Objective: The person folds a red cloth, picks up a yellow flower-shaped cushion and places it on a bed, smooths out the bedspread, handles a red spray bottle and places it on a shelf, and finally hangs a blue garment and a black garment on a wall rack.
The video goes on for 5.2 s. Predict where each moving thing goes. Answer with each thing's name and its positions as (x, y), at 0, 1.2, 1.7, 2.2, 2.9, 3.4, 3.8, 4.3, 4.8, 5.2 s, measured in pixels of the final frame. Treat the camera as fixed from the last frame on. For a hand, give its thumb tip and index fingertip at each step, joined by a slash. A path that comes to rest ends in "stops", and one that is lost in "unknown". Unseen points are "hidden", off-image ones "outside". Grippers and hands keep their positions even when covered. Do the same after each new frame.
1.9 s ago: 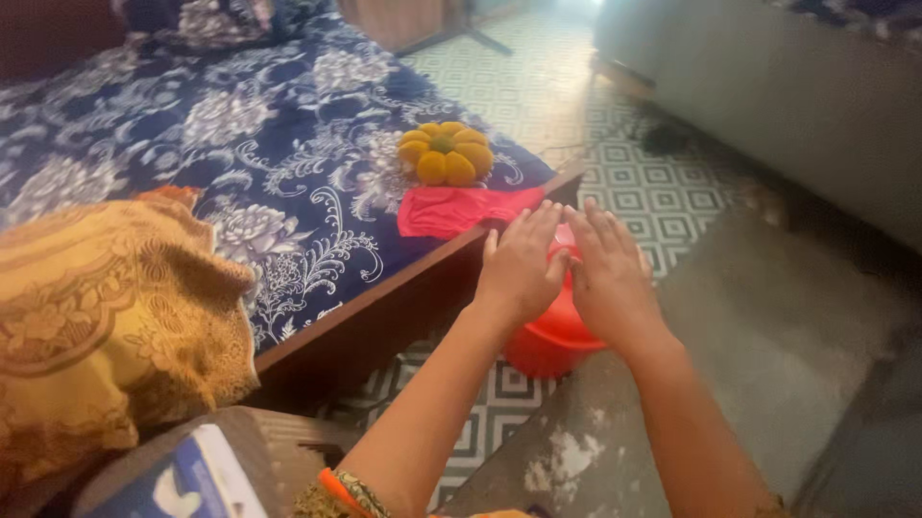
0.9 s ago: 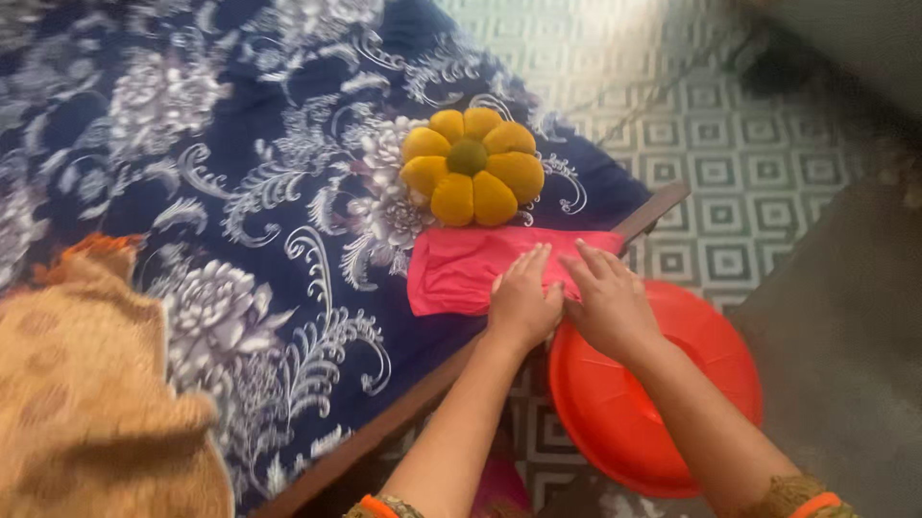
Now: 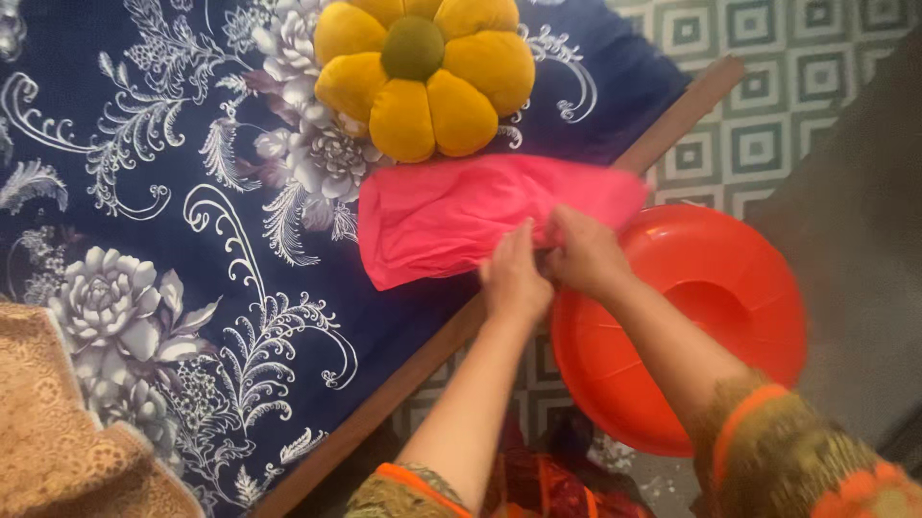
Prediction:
red cloth: (490, 213) outside outside outside outside outside outside outside outside outside
right hand: (551, 252)/(554, 230) outside outside outside outside outside outside outside outside outside

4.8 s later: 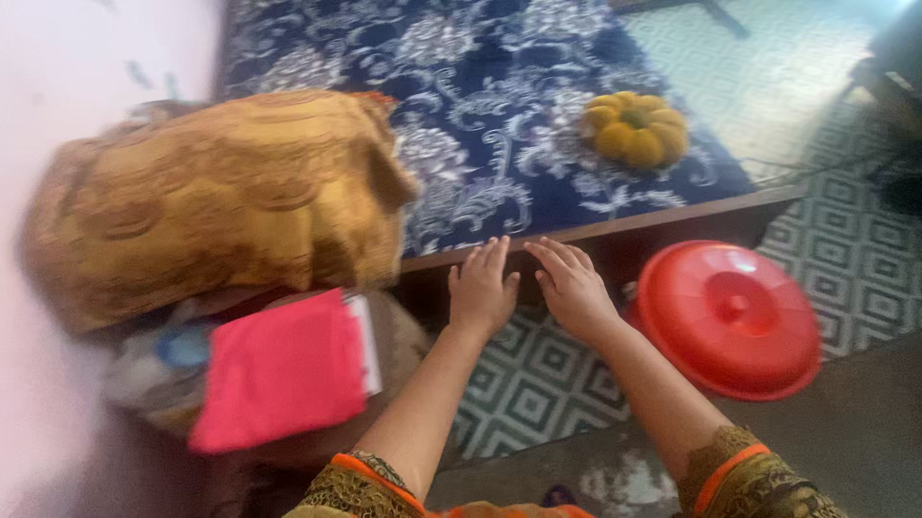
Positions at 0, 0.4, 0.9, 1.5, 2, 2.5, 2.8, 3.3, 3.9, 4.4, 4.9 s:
yellow flower-shaped cushion: (635, 127) (635, 127) (635, 127) (635, 127) (635, 127) (635, 127) (625, 132) (633, 113) (573, 55) (636, 33) (834, 31)
left hand: (516, 277)/(504, 238) (575, 229)/(563, 197) (589, 119)/(581, 89) (607, 120)/(597, 102) (569, 125)/(555, 111) (593, 157)/(579, 142) (595, 160)/(569, 165) (612, 133)/(602, 136) (557, 83)/(551, 79) (535, 32)/(555, 44) outside/(754, 11)
right hand: (541, 275)/(531, 246) (584, 221)/(577, 189) (599, 126)/(597, 98) (610, 123)/(617, 106) (575, 123)/(577, 106) (611, 159)/(620, 152) (640, 167)/(647, 184) (652, 140)/(647, 144) (613, 87)/(609, 70) (683, 75)/(685, 44) outside

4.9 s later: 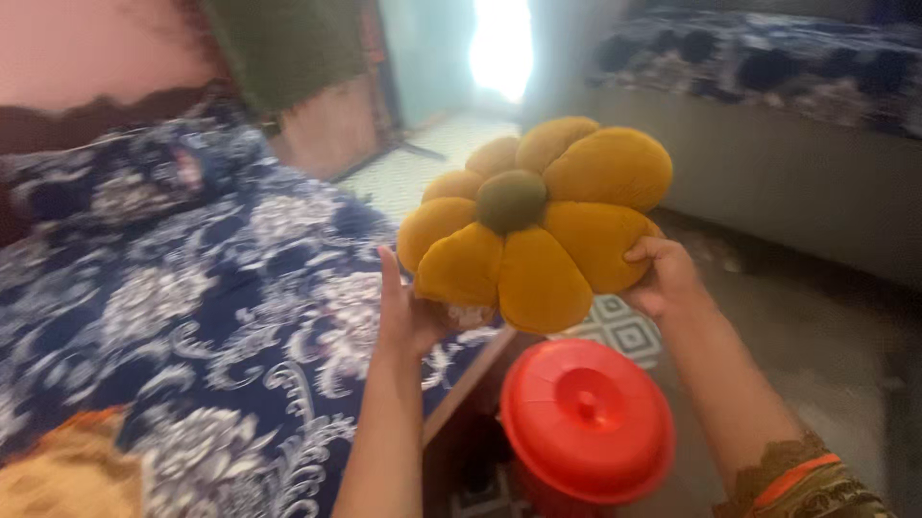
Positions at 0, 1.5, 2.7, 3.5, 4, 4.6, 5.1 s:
yellow flower-shaped cushion: (523, 219) outside (880, 11) (845, 24) (856, 22) (854, 29) (855, 31)
left hand: (375, 247)/(462, 238) (888, 67)/(903, 56) outside (800, 3)/(784, 2) (810, 22)/(804, 17) (800, 25)/(796, 27) (811, 15)/(806, 19)
right hand: (633, 252)/(609, 206) outside outside outside outside (837, 1)/outside (820, 13)/(829, 2)

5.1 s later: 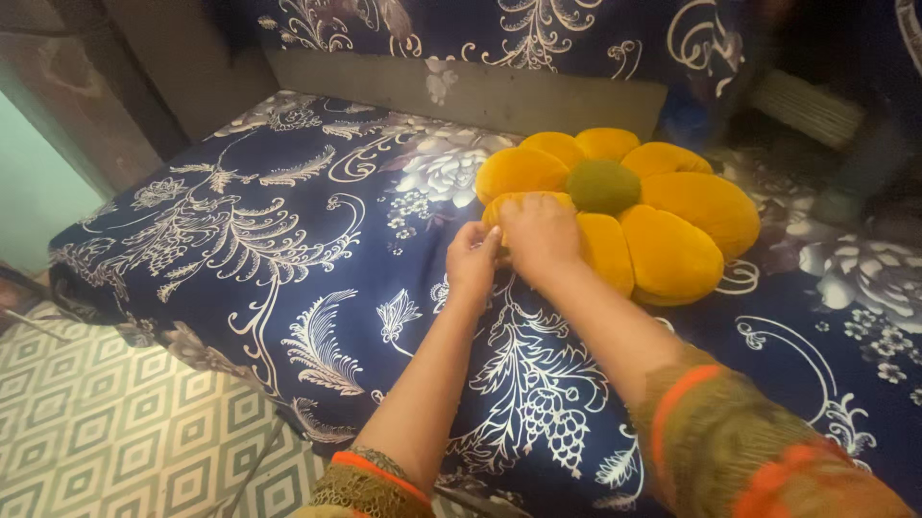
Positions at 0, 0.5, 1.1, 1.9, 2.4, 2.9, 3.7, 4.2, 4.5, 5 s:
left hand: (496, 229)/(493, 229) (492, 226)/(489, 228) (490, 234)/(485, 225) (514, 256)/(496, 235) (424, 358)/(413, 300) (341, 285)/(320, 253) (167, 268)/(146, 232) (152, 245)/(134, 224) (128, 199)/(102, 193) (388, 145)/(386, 114)
right hand: (505, 239)/(516, 216) (521, 249)/(522, 192) (514, 258)/(517, 203) (546, 272)/(543, 241) (412, 381)/(424, 338) (343, 311)/(362, 260) (153, 355)/(187, 273) (160, 243)/(188, 214) (144, 221)/(158, 209) (411, 141)/(447, 130)

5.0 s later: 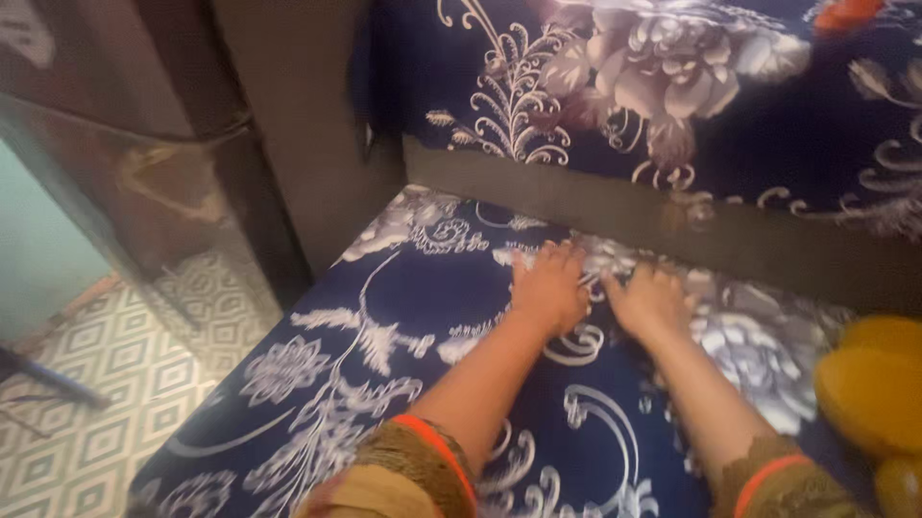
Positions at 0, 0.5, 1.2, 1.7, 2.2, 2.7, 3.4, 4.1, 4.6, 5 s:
left hand: (586, 292)/(579, 248) (441, 249)/(402, 224) (327, 331)/(295, 303) (248, 443)/(228, 399) (496, 437)/(481, 377) outside outside unknown
right hand: (603, 279)/(642, 263) (448, 252)/(472, 221) (349, 329)/(355, 295) (322, 418)/(338, 372) (493, 412)/(509, 358) outside outside outside unknown

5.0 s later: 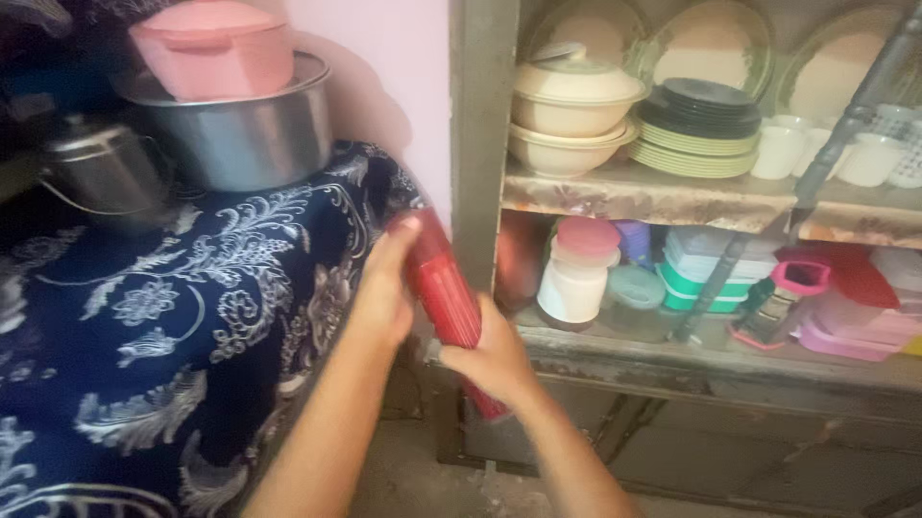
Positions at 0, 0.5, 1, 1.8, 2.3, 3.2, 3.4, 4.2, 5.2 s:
red spray can: (452, 314) (283, 298) (96, 261) (116, 160) (93, 203) (59, 212) (10, 267) outside outside
left hand: (410, 226)/(418, 219) (232, 248)/(264, 229) (71, 203)/(103, 196) (2, 102)/(67, 119) (67, 153)/(68, 164) outside outside outside outside
right hand: (443, 353)/(458, 297) (314, 358)/(321, 291) (156, 315)/(165, 246) (144, 218)/(146, 172) (92, 264)/(81, 219) (71, 245)/(61, 198) (85, 331)/(33, 268) outside outside

